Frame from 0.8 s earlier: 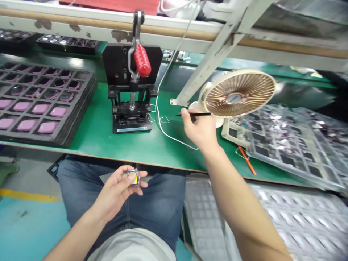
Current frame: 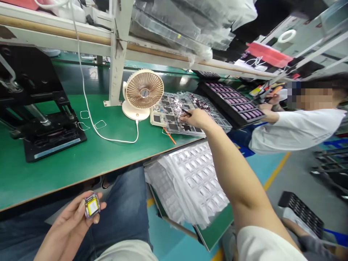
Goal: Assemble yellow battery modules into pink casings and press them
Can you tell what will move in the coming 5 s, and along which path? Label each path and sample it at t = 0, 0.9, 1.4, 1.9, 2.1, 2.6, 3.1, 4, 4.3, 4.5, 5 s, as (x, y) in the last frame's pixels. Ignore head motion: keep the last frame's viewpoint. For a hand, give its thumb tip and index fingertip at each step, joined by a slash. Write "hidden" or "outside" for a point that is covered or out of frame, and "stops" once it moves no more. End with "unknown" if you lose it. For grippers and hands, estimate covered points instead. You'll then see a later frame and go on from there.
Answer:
black tweezers: (186, 112) (202, 106) (144, 140) (120, 152) (114, 159) (111, 159) (115, 154) (85, 217) (88, 220) (92, 205) (99, 211)
pink watch casing: (92, 206) (91, 209) (93, 205) (81, 209) (80, 205) (72, 198) (71, 196) (59, 199) (63, 200) (65, 199) (77, 199)
left hand: (88, 201)/(91, 191) (87, 202)/(92, 195) (88, 200)/(95, 192) (75, 206)/(82, 197) (74, 202)/(79, 194) (63, 194)/(70, 189) (60, 194)/(68, 189) (57, 204)/(51, 196) (60, 205)/(53, 198) (60, 205)/(55, 196) (69, 209)/(68, 194)
right hand: (182, 119)/(183, 119) (185, 111)/(191, 114) (136, 144)/(136, 145) (117, 153)/(114, 150) (111, 155)/(109, 154) (111, 151)/(110, 149) (111, 148)/(110, 148) (73, 204)/(68, 205) (75, 204)/(71, 206) (73, 203)/(77, 198) (79, 209)/(79, 203)

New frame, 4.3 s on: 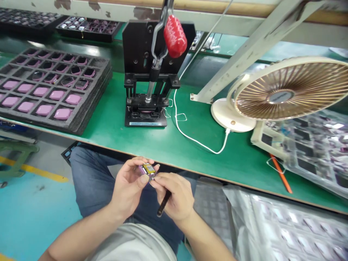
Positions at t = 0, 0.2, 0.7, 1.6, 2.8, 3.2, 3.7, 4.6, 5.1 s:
black tweezers: (164, 203) (168, 192) (175, 204) (306, 243) (190, 211) (179, 215) (170, 199) (163, 188) (171, 74)
pink watch casing: (148, 170) (149, 171) (165, 177) (194, 212) (167, 185) (164, 183) (161, 180) (149, 182) (144, 120)
red-handled press lever: (175, 36) (175, 36) (175, 36) (175, 36) (175, 36) (175, 36) (175, 36) (175, 36) (170, 49)
pink back cover: hidden hidden hidden hidden (172, 187) (166, 184) (162, 179) (149, 182) (144, 120)
left hand: (148, 174)/(143, 164) (148, 174)/(144, 164) (152, 182)/(151, 168) (173, 197)/(170, 189) (161, 195)/(163, 176) (158, 193)/(160, 173) (153, 178)/(153, 166) (139, 178)/(155, 178) (146, 121)/(148, 119)
right hand: (153, 180)/(152, 180) (151, 178)/(156, 176) (156, 187)/(158, 182) (296, 240)/(306, 245) (165, 198)/(167, 190) (162, 197)/(161, 186) (157, 186)/(161, 179) (151, 172)/(151, 193) (154, 58)/(155, 19)

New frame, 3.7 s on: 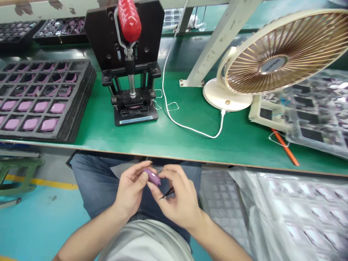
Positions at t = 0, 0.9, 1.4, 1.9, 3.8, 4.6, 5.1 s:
black tweezers: (169, 193) (160, 184) (136, 64) (143, 119) hidden hidden hidden
pink watch casing: (152, 177) (138, 181) (129, 118) (102, 121) hidden hidden (115, 106)
pink watch casing: hidden hidden hidden (125, 103) (0, 89) (1, 95) (1, 95)
red-handled press lever: (129, 20) (129, 20) (137, 39) outside outside outside hidden
pink back cover: (153, 175) (138, 181) (129, 118) (102, 121) hidden hidden (115, 106)
left hand: (149, 174)/(148, 163) (134, 177)/(148, 175) (134, 118)/(136, 116) (113, 123)/(116, 118) unknown
right hand: (154, 182)/(157, 175) (144, 169)/(149, 190) (114, 50)/(103, 7) (139, 102)/(133, 101) outside/(6, 86) unknown

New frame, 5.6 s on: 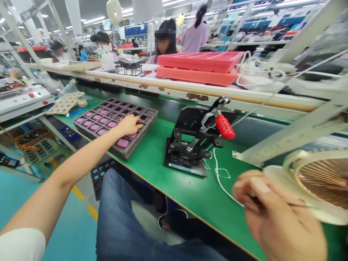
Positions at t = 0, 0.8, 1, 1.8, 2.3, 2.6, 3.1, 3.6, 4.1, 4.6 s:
black tweezers: (248, 179) (228, 228) (215, 238) (213, 236) (288, 201) outside outside hidden outside outside
pink watch casing: hidden (160, 168) (176, 201) (187, 209) (195, 200) (193, 205) (204, 223) (201, 227) (210, 217) (197, 211)
left hand: (140, 124)/(138, 122) (163, 163)/(162, 159) (186, 201)/(183, 194) (187, 202)/(190, 197) (194, 191)/(200, 191) (195, 198)/(194, 188) (208, 216)/(202, 206) (205, 220)/(200, 210) (207, 210)/(202, 200) (198, 211)/(190, 199)

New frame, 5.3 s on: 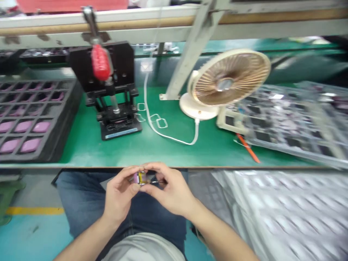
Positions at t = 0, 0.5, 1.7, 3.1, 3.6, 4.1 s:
black tweezers: (154, 181) (301, 206) (158, 201) (142, 206) (138, 166) (126, 64)
pink watch casing: (140, 178) (197, 212) (132, 186) (136, 190) (122, 168) (111, 149)
pink back cover: hidden hidden (136, 185) (136, 189) (122, 167) (111, 149)
left hand: (136, 184)/(133, 170) (177, 202)/(174, 193) (137, 191)/(137, 176) (129, 192)/(129, 183) unknown
right hand: (137, 186)/(139, 169) (283, 199)/(277, 203) (145, 194)/(143, 189) (135, 198)/(140, 204) unknown

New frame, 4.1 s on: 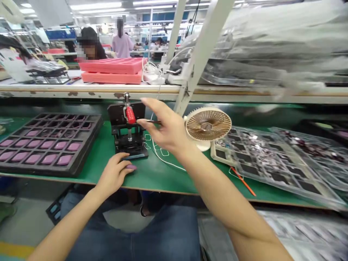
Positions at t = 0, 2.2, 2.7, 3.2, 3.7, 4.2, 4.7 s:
black tweezers: (152, 122) (146, 202) (75, 131) (118, 75) (131, 119) (163, 149) (157, 185)
pink watch casing: hidden (140, 187) (79, 129) (84, 134) stops
pink watch casing: (130, 167) hidden hidden hidden (122, 148) hidden hidden
red-handled press lever: (130, 115) (130, 115) (130, 115) (118, 79) (128, 100) (124, 117) (124, 117)
pink back cover: hidden (140, 186) (79, 129) (84, 134) stops
pink back cover: (130, 167) hidden hidden hidden (122, 148) hidden hidden
left hand: (130, 166)/(134, 166) (133, 155)/(134, 146) (132, 156)/(134, 144) (132, 155)/(131, 145) (90, 174)/(100, 168) (79, 129)/(76, 129) (86, 159)/(92, 153)
right hand: (140, 121)/(140, 102) (138, 193)/(136, 182) (78, 135)/(79, 131) (104, 77)/(110, 83) (117, 111)/(113, 93) (146, 142)/(147, 148) (146, 183)/(145, 183)

